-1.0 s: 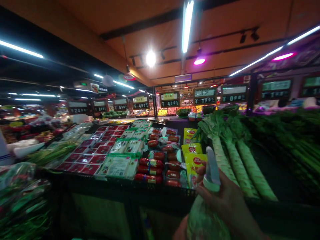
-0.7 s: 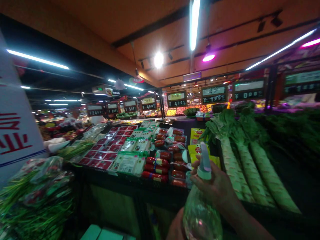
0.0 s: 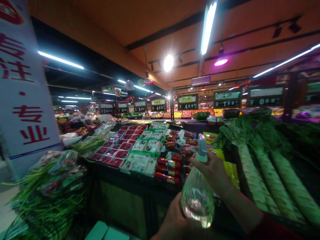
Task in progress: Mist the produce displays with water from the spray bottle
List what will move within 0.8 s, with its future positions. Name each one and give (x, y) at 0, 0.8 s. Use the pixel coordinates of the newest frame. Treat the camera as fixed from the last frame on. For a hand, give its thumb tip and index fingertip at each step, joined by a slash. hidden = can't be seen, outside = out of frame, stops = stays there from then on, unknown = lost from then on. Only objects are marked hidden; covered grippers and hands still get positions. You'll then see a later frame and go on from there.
clear plastic spray bottle: (199, 185) (189, 189)
left hand: (207, 227)/(198, 196) (195, 229)/(189, 200)
right hand: (190, 158)/(192, 155) (178, 161)/(182, 159)

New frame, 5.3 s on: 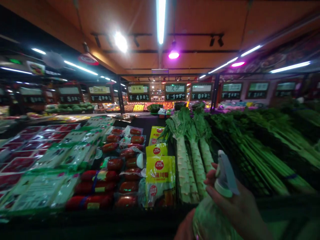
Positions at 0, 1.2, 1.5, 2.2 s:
clear plastic spray bottle: (217, 210) (240, 181) (245, 188) (240, 208)
left hand: (207, 223)/(206, 213) (261, 232)/(230, 186) outside/(243, 192) outside/(223, 208)
right hand: (209, 183)/(211, 171) (231, 157)/(227, 150) (231, 164)/(226, 154) (232, 185)/(226, 174)

